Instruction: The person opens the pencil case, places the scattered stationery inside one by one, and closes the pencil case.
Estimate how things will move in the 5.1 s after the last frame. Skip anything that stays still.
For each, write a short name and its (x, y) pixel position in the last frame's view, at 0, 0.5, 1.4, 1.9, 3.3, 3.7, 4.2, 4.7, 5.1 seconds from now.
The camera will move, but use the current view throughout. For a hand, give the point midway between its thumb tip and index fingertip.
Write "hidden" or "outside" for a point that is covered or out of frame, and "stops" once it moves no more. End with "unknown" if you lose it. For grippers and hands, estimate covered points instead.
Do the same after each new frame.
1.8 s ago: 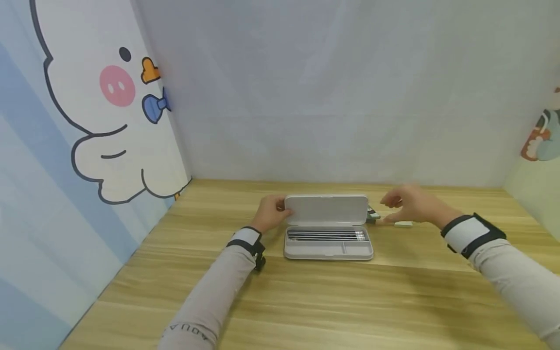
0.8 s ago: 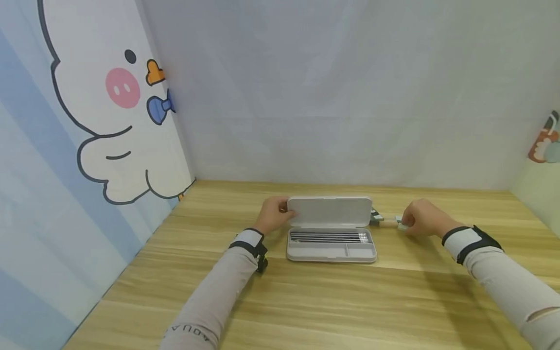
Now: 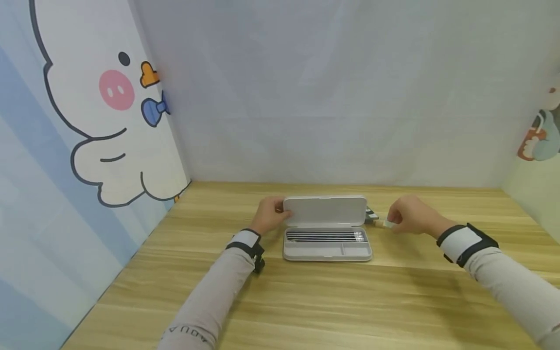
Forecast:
pale green eraser: (388, 225) (352, 246) (352, 249) (352, 249) hidden hidden hidden hidden hidden
light blue eraser: (397, 218) (397, 218) (397, 218) (397, 218) (352, 245) stops
right hand: (381, 224) (349, 243) (360, 228) (389, 212) (348, 241) (346, 243) (364, 217) (374, 219) (375, 222)

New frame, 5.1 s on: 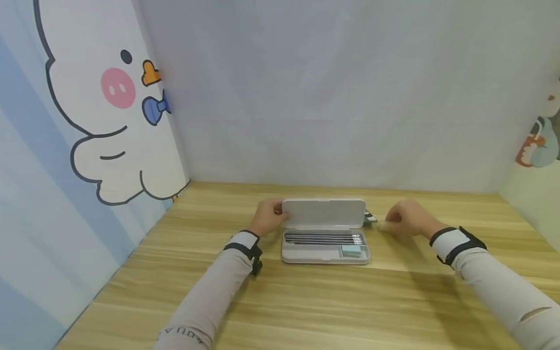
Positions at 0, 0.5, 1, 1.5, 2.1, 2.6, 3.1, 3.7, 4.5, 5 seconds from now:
tan eraser: (383, 227) (388, 225) (330, 241) (330, 252) stops
long mint green and black stationery tool: (368, 218) (368, 218) (368, 218) (368, 218) (368, 218) hidden hidden (348, 207) (313, 254) (319, 254)
right hand: (374, 225) (375, 223) (327, 238) (324, 246) (371, 189) unknown

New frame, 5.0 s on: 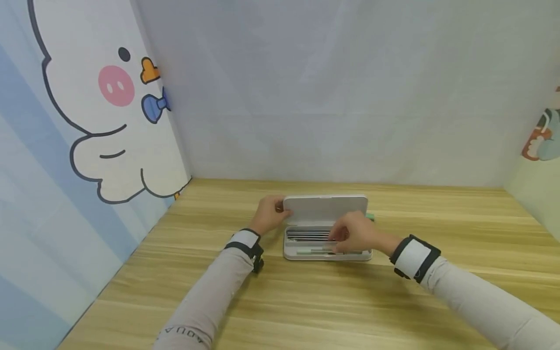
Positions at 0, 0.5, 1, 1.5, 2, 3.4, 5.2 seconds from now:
small green eraser: (370, 217) (370, 217) (370, 212) (373, 191) (318, 214) (308, 246) (310, 246)
right hand: (325, 241) (370, 217) (359, 214) (364, 193) (314, 216) (309, 240) (350, 198)

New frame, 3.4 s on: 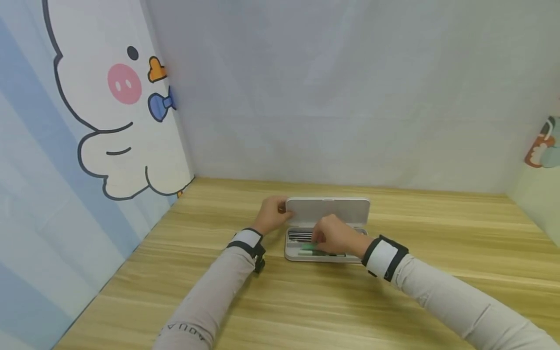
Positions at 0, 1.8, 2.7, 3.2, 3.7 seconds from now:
small orange eraser: hidden hidden (288, 233) (292, 242) (293, 244)
right hand: (311, 241) (353, 200) (290, 234) (293, 241) (293, 243)

